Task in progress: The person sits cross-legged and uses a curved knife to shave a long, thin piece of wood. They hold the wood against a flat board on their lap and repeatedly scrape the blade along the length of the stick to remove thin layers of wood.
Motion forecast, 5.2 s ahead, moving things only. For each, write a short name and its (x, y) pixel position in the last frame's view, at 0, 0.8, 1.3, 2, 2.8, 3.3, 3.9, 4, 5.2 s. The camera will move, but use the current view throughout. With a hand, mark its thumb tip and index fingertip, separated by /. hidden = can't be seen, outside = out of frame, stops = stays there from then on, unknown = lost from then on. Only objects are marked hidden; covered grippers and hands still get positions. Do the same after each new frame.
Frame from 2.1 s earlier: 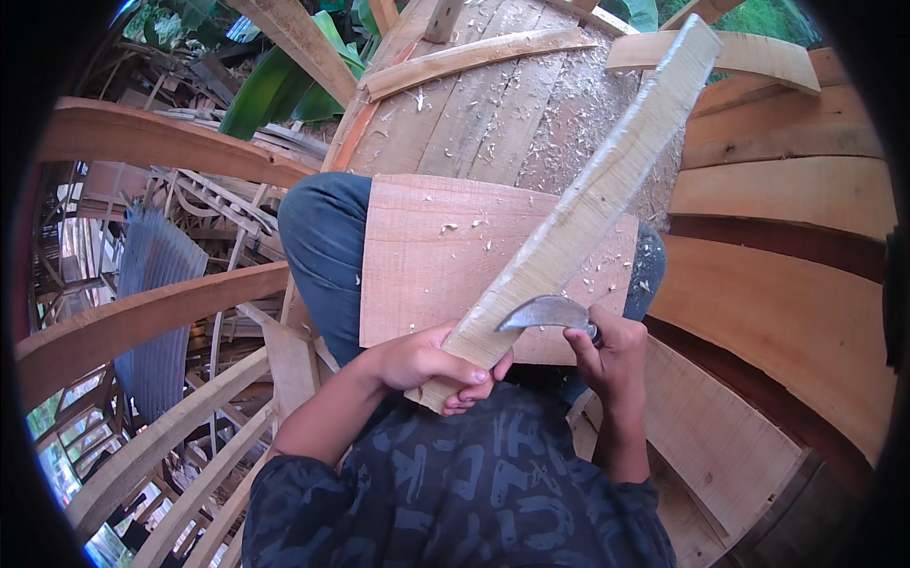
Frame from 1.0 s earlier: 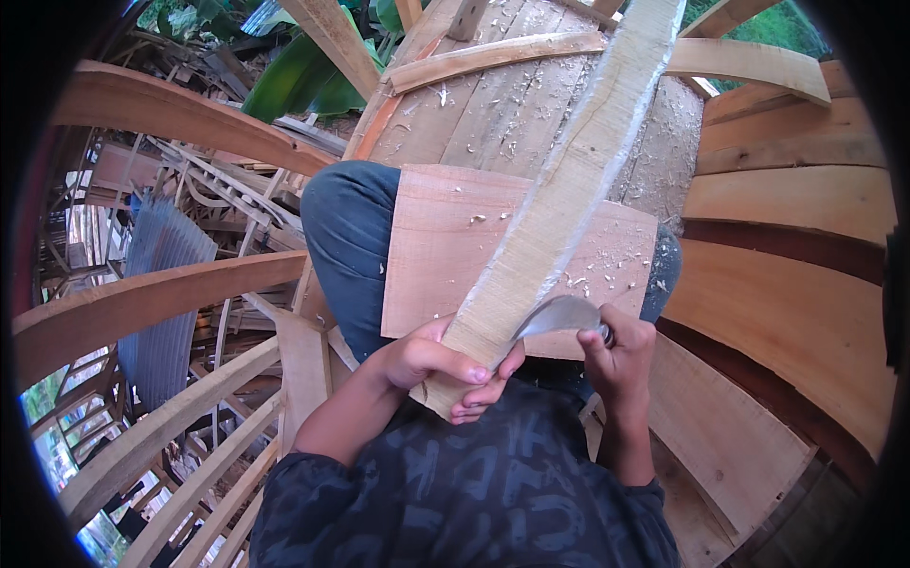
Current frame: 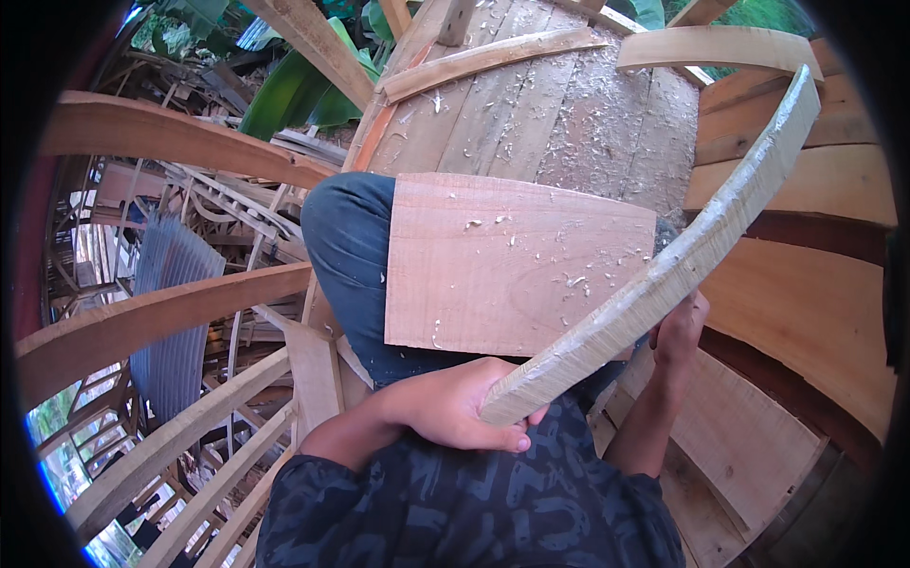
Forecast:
long thin wooden slat: (685, 260) (635, 208) (677, 247) (668, 220) (625, 224) (621, 232) (605, 226) (603, 224) (644, 185)
curved knife: (665, 239) (564, 322) (727, 230) (622, 329) (644, 276) (656, 248) (583, 298) (583, 297) (667, 226)
left hand: (528, 448)/(531, 421) (541, 379)/(533, 353) (539, 421)/(530, 398) (542, 376)/(538, 348) (516, 378)/(514, 364) (512, 389)/(513, 367) (495, 381)/(492, 362) (491, 381)/(489, 362) (556, 354)/(554, 315)
right hand: (693, 271)/(665, 303) (561, 340)/(601, 333) (720, 241)/(707, 281) (619, 332)/(617, 348) (642, 291)/(650, 317) (652, 268)/(669, 300) (577, 319)/(627, 326) (580, 314)/(631, 322) (584, 253)/(586, 207)

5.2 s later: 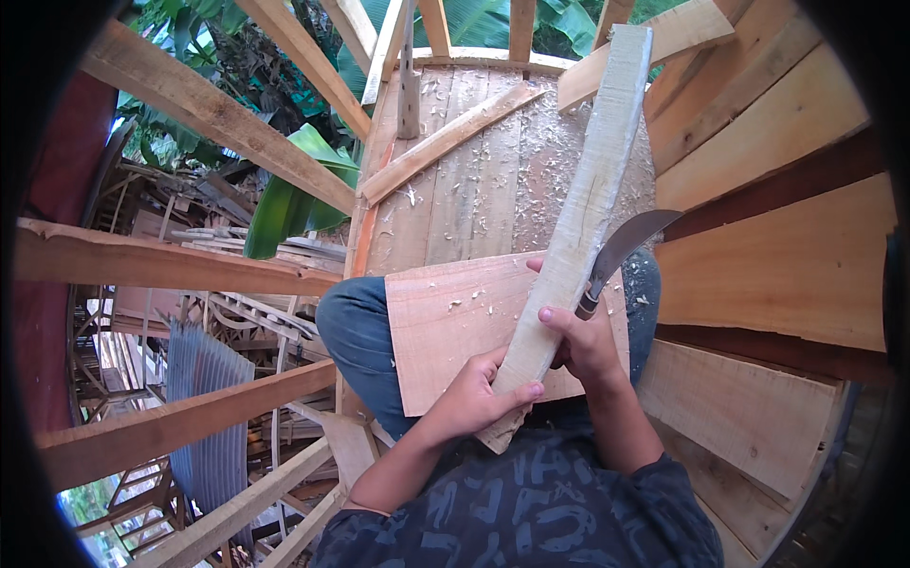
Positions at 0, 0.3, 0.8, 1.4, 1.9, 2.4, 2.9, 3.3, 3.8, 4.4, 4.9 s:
long thin wooden slat: (583, 227) (563, 224) (568, 225) (556, 236) (551, 247) (559, 256) (563, 237) (599, 233) (596, 240) (532, 261) (532, 260)
curved knife: (611, 256) (629, 264) (613, 256) (568, 323) (641, 206) (622, 236) (585, 267) (627, 281) (585, 333) (535, 335) (547, 302)
left hand: (544, 394)/(540, 362) (548, 385)/(532, 329) (529, 392)/(536, 362) (525, 400)/(522, 362) (492, 434)/(493, 389) (509, 452)/(512, 392) (497, 398)/(485, 354) (556, 409)/(537, 352) (548, 405)/(533, 350) (500, 430)/(498, 382) (496, 430)/(496, 377)
right hand: (541, 305)/(539, 264) (569, 311)/(557, 295) (544, 298)/(543, 282) (594, 317)/(599, 317) (641, 246)/(646, 262) (632, 259)/(639, 269) (546, 319)/(534, 294) (555, 329)/(546, 275) (573, 351)/(592, 344) (529, 346)/(579, 335) (538, 329)/(590, 328)

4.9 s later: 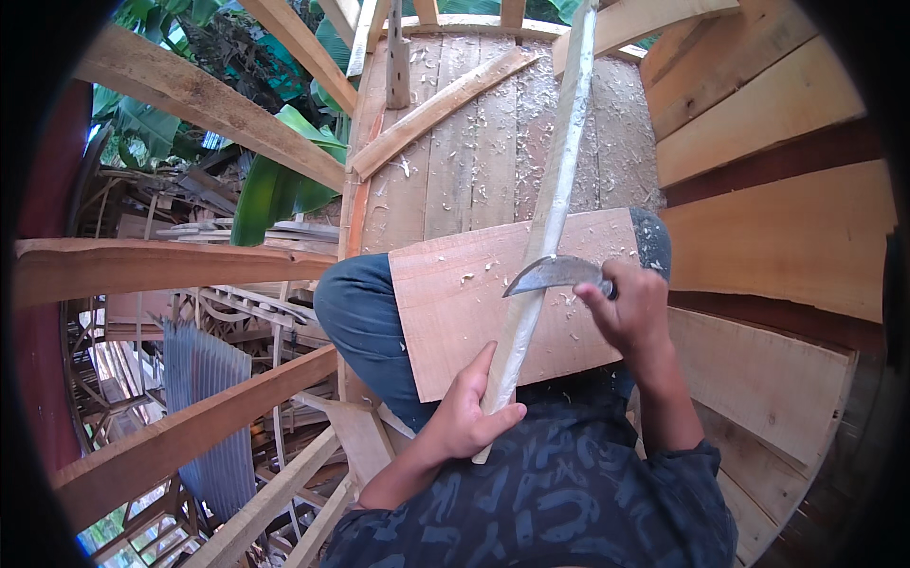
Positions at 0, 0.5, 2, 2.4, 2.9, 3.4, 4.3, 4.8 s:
long thin wooden slat: (547, 227) (544, 230) (550, 227) (542, 228) (538, 238) (534, 238) (535, 244) (537, 255)
curved knife: (566, 271) (588, 238) (597, 234) (550, 272) (540, 280) (530, 317) (536, 310) (550, 276)
left hand: (521, 411)/(515, 354) (532, 391)/(513, 362) (495, 401)/(500, 363) (498, 392)/(490, 360) (489, 395)/(487, 367) (483, 395)/(491, 368) (490, 396)/(500, 360) (495, 395)/(496, 365)
right hand: (560, 300)/(610, 298) (578, 262)/(616, 269) (610, 318)/(584, 296) (590, 334)/(568, 316) (586, 341)/(565, 322) stops

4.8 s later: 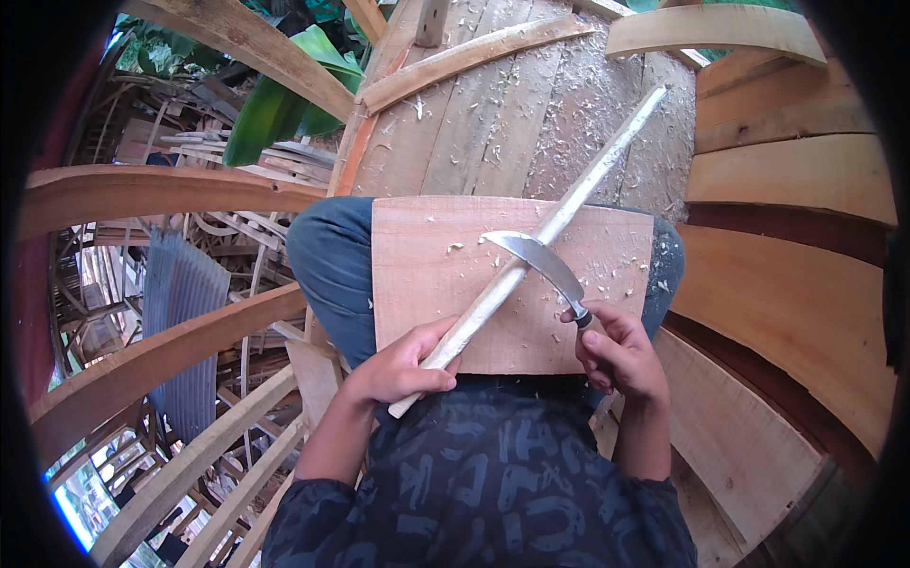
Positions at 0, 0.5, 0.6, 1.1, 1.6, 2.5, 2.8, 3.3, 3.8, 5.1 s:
long thin wooden slat: (542, 241) (537, 252) (531, 252) (524, 255) stops
curved knife: (550, 267) (516, 307) (581, 248) (542, 276) (497, 339) (538, 274) (535, 274) (530, 275) (625, 253) (520, 302)
left hand: (457, 384)/(466, 349) (455, 384)/(457, 354) (450, 385)/(454, 355) (440, 387)/(452, 363) (438, 390)/(453, 365) (438, 387)/(446, 365) (439, 391)/(444, 364) (441, 388)/(446, 363) (438, 387)/(450, 363) (447, 389)/(483, 378)
right hand: (575, 344)/(555, 327) (573, 340)/(554, 327) (594, 316)/(577, 304) (565, 360)/(542, 350) (555, 386)/(531, 368) (571, 345)/(550, 325) (572, 343)/(553, 321) (566, 340)/(551, 319) (598, 318)/(602, 298) (549, 323)/(573, 326)

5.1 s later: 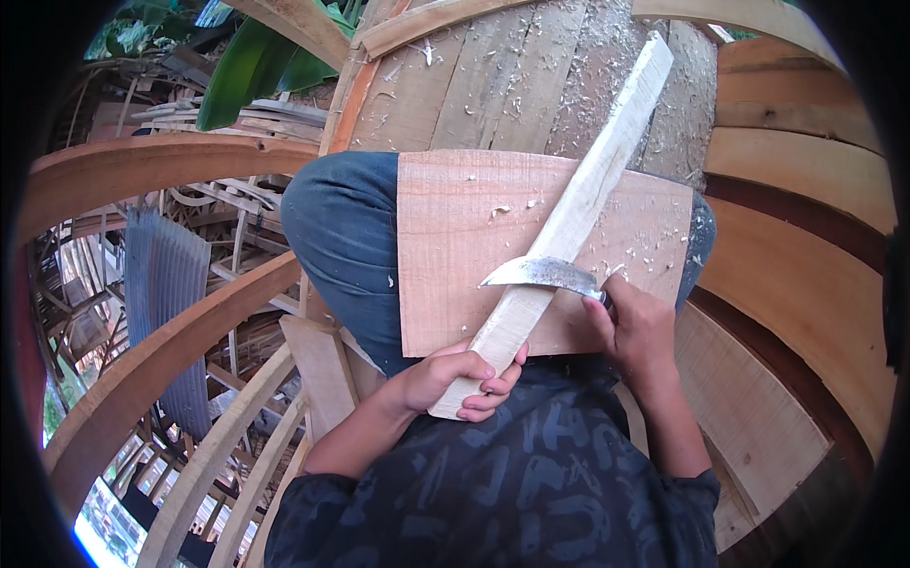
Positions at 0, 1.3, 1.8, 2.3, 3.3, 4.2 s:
long thin wooden slat: (569, 227) (578, 238) (574, 241) (582, 247) (589, 256) (583, 250)
curved knife: (557, 274) (558, 302) (621, 254) (674, 206) (682, 177) (597, 288)
left hand: (488, 376)/(523, 361) (515, 392)/(540, 375) (510, 403)/(533, 385) (510, 411)/(532, 389) (517, 405)/(534, 384) (528, 393)/(522, 370)
right hand: (590, 298)/(613, 301) (590, 314)/(625, 322) (633, 277)/(661, 296) (669, 243)/(688, 271) (686, 223)/(705, 255) (617, 283)/(656, 293)

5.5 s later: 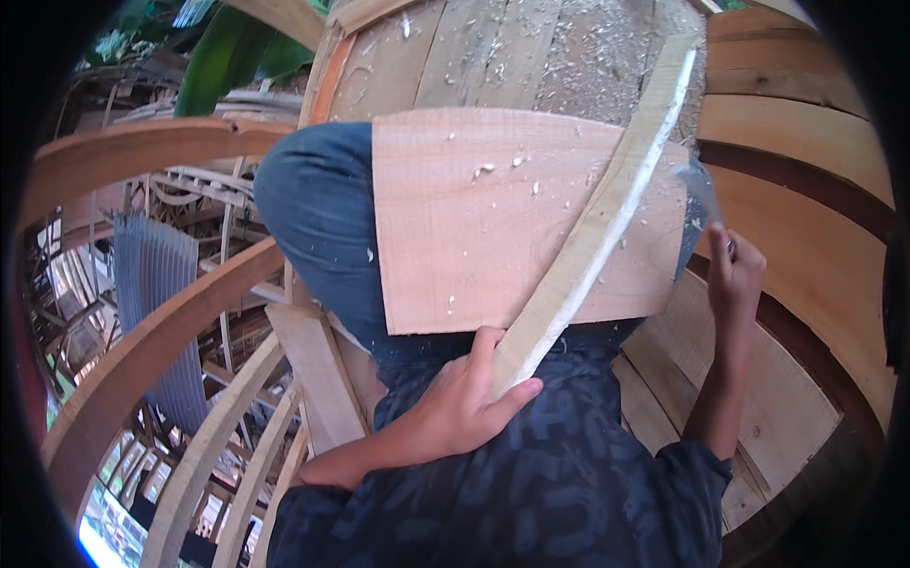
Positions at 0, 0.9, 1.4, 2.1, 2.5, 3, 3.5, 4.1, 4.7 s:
curved knife: (705, 196) (635, 262) (587, 284) (588, 265) (636, 214) (573, 276) (599, 216) (626, 204) (613, 192)
left hand: (538, 377)/(506, 332) (537, 378)/(505, 334) (528, 378)/(508, 337) (520, 364)/(515, 338) (522, 361)/(516, 342) (516, 359)/(517, 347) (518, 360)/(517, 343) (517, 366)/(508, 332) (491, 354)/(496, 344)
right hand: (686, 226)/(706, 254) (653, 268)/(684, 285) (621, 274)/(660, 281) (614, 260)/(648, 274) (619, 256)/(653, 264) (621, 254)/(653, 271) (648, 224)/(673, 251) (654, 217)/(683, 245) (647, 266)/(652, 263)

